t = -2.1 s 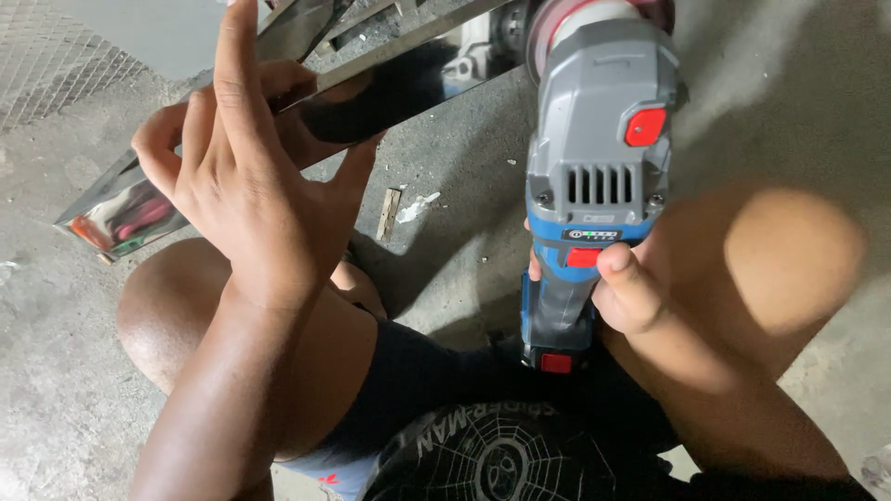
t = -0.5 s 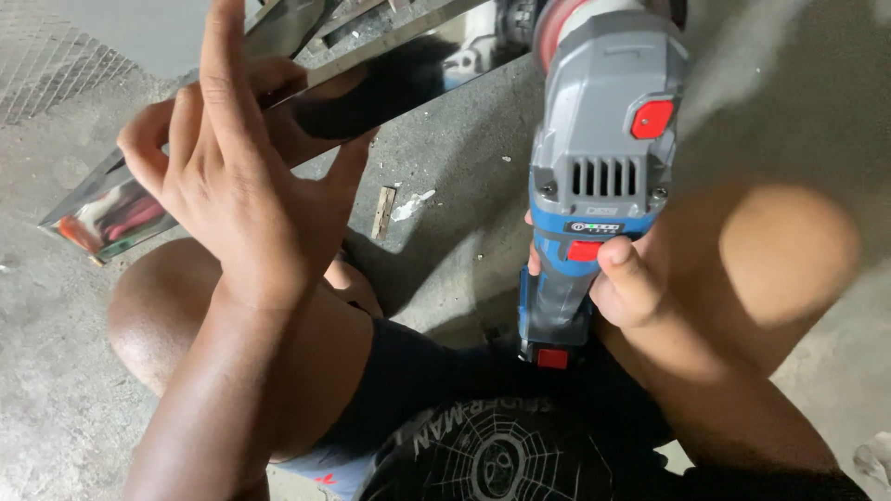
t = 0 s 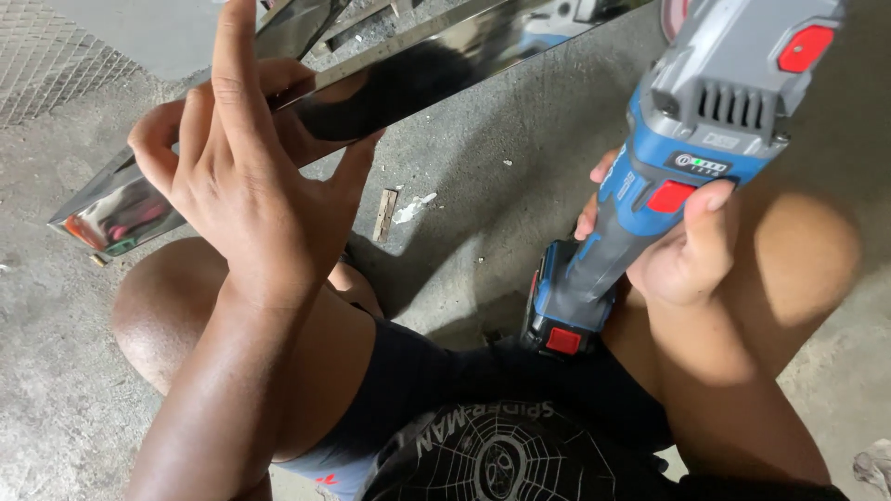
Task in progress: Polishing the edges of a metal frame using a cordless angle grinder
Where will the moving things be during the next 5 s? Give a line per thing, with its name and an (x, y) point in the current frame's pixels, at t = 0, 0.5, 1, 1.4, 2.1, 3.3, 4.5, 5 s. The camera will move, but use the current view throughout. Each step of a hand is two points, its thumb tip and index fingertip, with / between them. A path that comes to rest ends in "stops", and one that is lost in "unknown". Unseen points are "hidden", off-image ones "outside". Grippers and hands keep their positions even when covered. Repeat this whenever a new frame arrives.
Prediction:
blue and grey cordless angle grinder: (693, 146) (641, 177) (677, 159) (624, 184) (557, 196) (614, 186) (669, 151) (590, 194)
left hand: (362, 92)/(233, 3) (366, 88)/(230, 11) (361, 93)/(229, 12) (369, 92)/(227, 19) (353, 91)/outside (372, 76)/(221, 8) (365, 92)/(231, 11) (360, 96)/(224, 5)
right hand: (722, 192)/(672, 121) (652, 226)/(617, 152) (694, 206)/(646, 134) (636, 230)/(603, 149) (578, 249)/(537, 174) (628, 236)/(586, 164) (698, 198)/(636, 130) (607, 247)/(569, 164)

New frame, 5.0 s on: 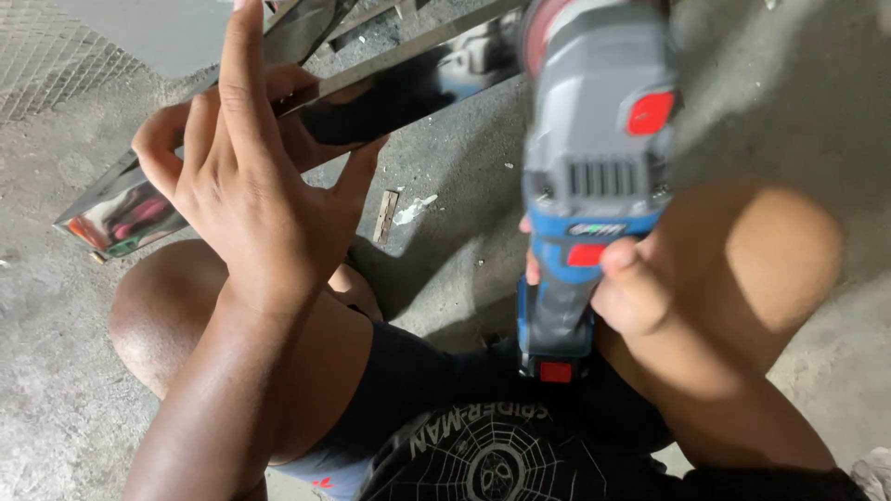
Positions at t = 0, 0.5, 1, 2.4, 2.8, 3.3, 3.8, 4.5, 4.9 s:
blue and grey cordless angle grinder: (593, 202) (711, 143) (711, 136) (711, 137) (745, 123) (760, 122) (727, 135) (697, 145) (724, 135)
shiny steel tube frame: (379, 92) (387, 94) (392, 94) (395, 92) (399, 95) stops
left hand: (367, 103)/(238, 14) (373, 105)/(249, 21) (366, 115)/(248, 23) (371, 120)/(249, 21) (373, 120)/(252, 29) (370, 115)/(252, 31) (374, 116)/(253, 32) (372, 114)/(255, 27) (376, 121)/(258, 29)
right hand: (610, 254)/(572, 172) (765, 172)/(669, 114) (764, 169)/(687, 101) (761, 166)/(672, 104) (834, 136)/(711, 92) (853, 138)/(730, 85) (787, 150)/(692, 97) (732, 176)/(674, 113) (785, 153)/(685, 102)

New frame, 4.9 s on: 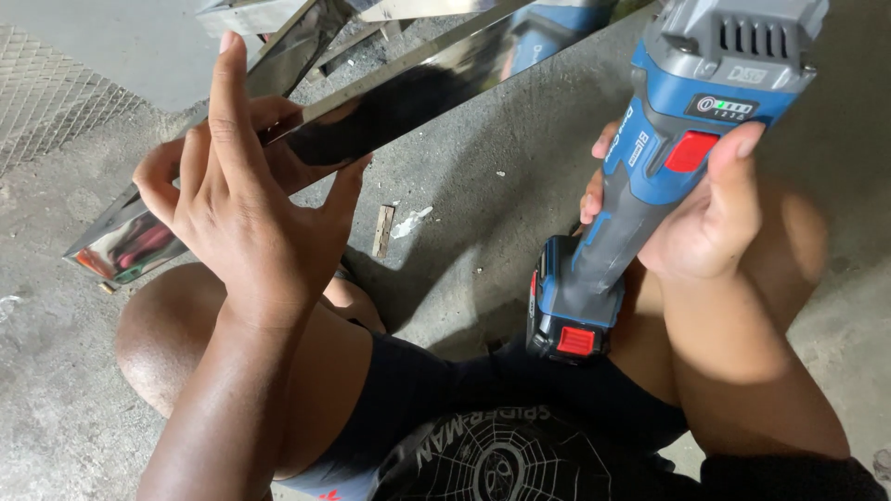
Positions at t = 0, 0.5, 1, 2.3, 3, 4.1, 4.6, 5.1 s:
blue and grey cordless angle grinder: (692, 122) (611, 152) (622, 149) (524, 213) (505, 222) (475, 227) (571, 195) (504, 230)
shiny steel tube frame: (376, 104) (363, 106) (362, 101) (346, 122) (336, 125) (340, 128) (327, 120) (334, 127)
left hand: (353, 130)/(223, 47) (346, 111)/(209, 40) (350, 119)/(211, 40) (347, 126)/(211, 52) (353, 129)/(230, 50) (351, 136)/(233, 44) (346, 123)/(240, 54) (352, 136)/(244, 53)
right hand: (752, 137)/(652, 93) (642, 190)/(584, 125) (641, 196)/(585, 126) (549, 266)/(503, 183) (521, 280)/(484, 200) (510, 281)/(461, 201) (585, 243)/(548, 162) (533, 281)/(480, 206)

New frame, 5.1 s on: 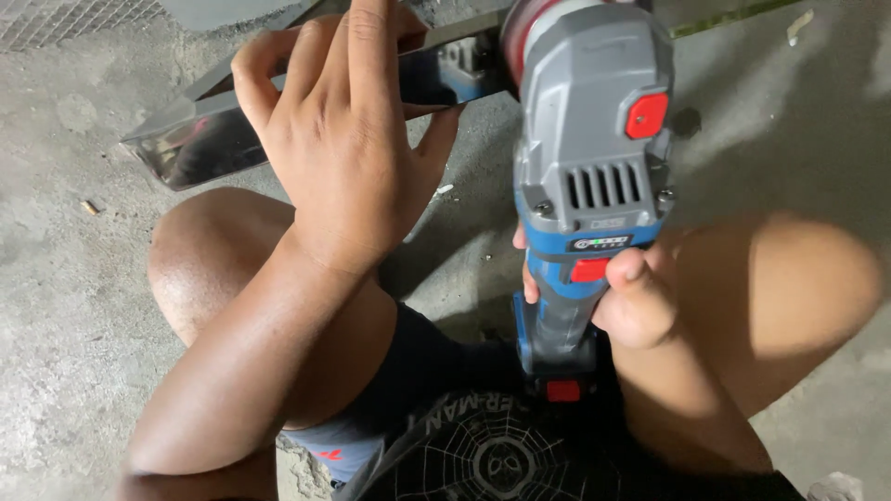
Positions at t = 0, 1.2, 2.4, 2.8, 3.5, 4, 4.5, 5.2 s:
blue and grey cordless angle grinder: (592, 209) (588, 221) (551, 219) (694, 182) (649, 202) (703, 181) (696, 187) (540, 223)
left hand: (442, 89)/outside (441, 85)/outside (433, 90)/outside (431, 69)/outside (429, 65)/outside (430, 73)/outside (430, 74)/outside (427, 91)/outside
right hand: (619, 262)/(565, 182) (601, 283)/(576, 210) (580, 286)/(554, 215) (713, 232)/(669, 151) (656, 254)/(626, 184) (716, 231)/(674, 155) (715, 235)/(666, 155) (572, 296)/(538, 245)

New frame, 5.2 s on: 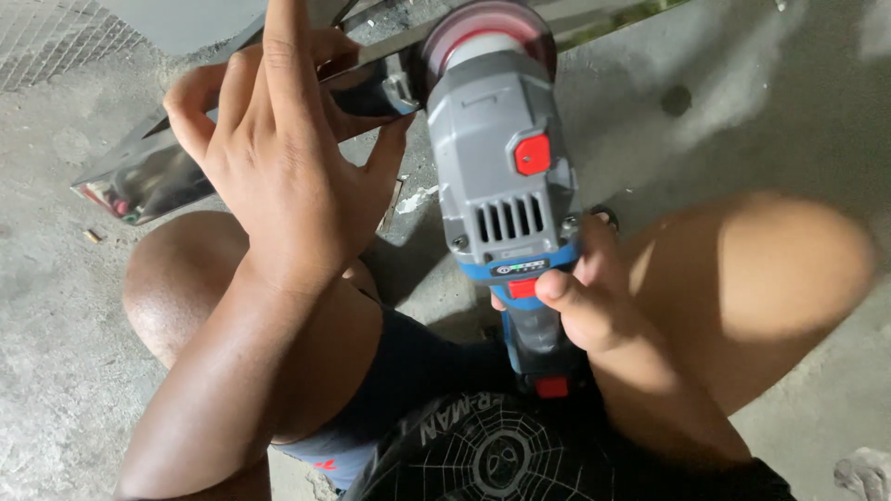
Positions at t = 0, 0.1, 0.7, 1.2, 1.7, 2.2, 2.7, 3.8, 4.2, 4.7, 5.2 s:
blue and grey cordless angle grinder: (508, 220) (505, 220) (570, 208) (653, 180) (773, 138) (591, 195) (626, 175) (651, 198) (634, 210) (658, 149) (678, 159)
shiny steel tube frame: (390, 77) (388, 76) (406, 74) (427, 71) (427, 77) (422, 75) (423, 79) (426, 73) (412, 42) outside outside
left hand: (392, 96)/outside (381, 97)/outside (402, 90)/outside (394, 89)/outside (394, 94)/outside (386, 84)/outside (392, 100)/outside (407, 110)/(305, 9) (395, 77)/(272, 14) (321, 75)/(264, 7) (350, 165)/(350, 152)
right hand: (541, 292)/(510, 242) (538, 291)/(508, 228) (585, 272)/(562, 201) (680, 229)/(631, 156) (834, 159)/(748, 101) (607, 254)/(575, 195) (647, 220)/(600, 147) (690, 258)/(611, 173) (669, 277)/(605, 191) (721, 217)/(597, 116) (651, 262)/(617, 110)

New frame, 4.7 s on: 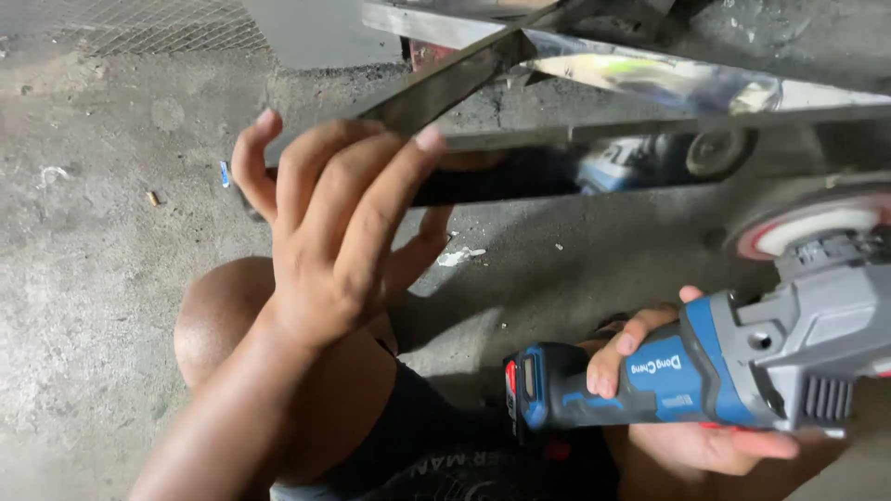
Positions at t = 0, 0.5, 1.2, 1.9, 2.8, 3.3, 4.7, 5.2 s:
blue and grey cordless angle grinder: (745, 355) (751, 355) (690, 376) (707, 388) (682, 390) (704, 379) (679, 348) (697, 351)
shiny steel tube frame: (557, 125) (533, 121) (548, 205) (541, 211) (538, 215) (543, 219) (511, 251) (507, 252)
left hand: (448, 182)/(430, 129) (439, 258)/(447, 251) (463, 236)/(331, 166) (433, 257)/(323, 175) (414, 247)/(401, 234) (413, 258)/(390, 227) (418, 280)/(418, 279) (416, 282)/(414, 275)
right hand: (795, 449)/(689, 294) (698, 437)/(702, 286) (741, 454)/(665, 339) (760, 482)/(713, 341) (694, 482)/(657, 338) (753, 456)/(677, 343) (718, 383)/(644, 344) (736, 387)/(654, 320)

